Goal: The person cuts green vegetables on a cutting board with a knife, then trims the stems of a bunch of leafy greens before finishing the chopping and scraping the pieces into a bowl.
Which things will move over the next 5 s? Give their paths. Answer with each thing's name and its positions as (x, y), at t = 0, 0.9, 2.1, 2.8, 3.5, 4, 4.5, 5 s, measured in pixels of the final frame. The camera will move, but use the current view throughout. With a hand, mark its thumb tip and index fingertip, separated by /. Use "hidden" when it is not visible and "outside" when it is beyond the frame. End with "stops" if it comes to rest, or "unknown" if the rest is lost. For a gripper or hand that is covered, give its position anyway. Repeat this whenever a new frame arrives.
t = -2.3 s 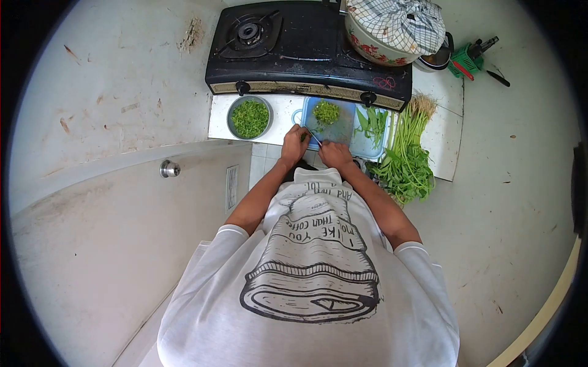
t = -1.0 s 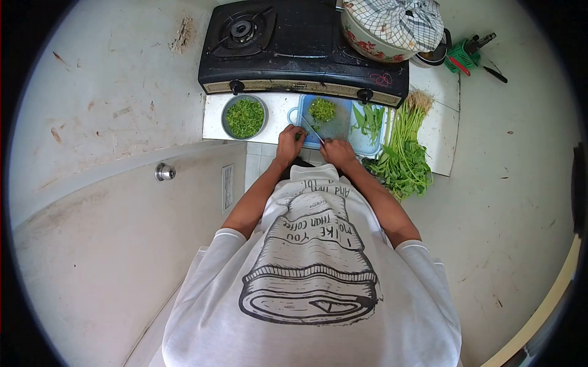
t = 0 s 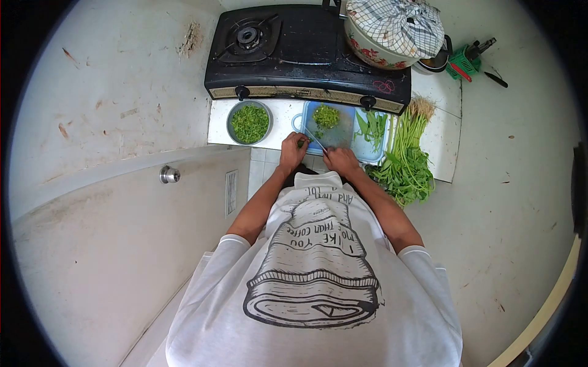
small bundle of green leaves: (300, 143) (302, 142) (304, 138) (307, 141) (303, 135) (309, 136) stops

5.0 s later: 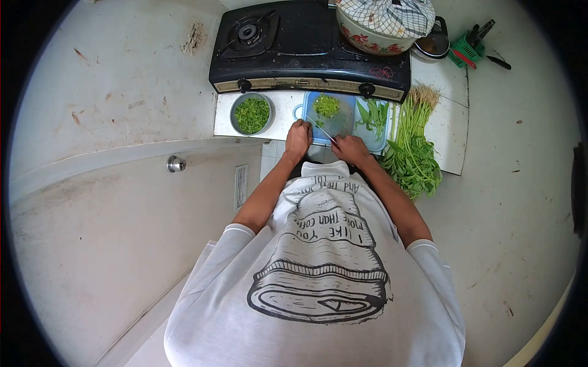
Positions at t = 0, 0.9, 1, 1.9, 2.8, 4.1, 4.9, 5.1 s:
right hand: (333, 145)/(340, 144) (323, 141)/(330, 142) stops

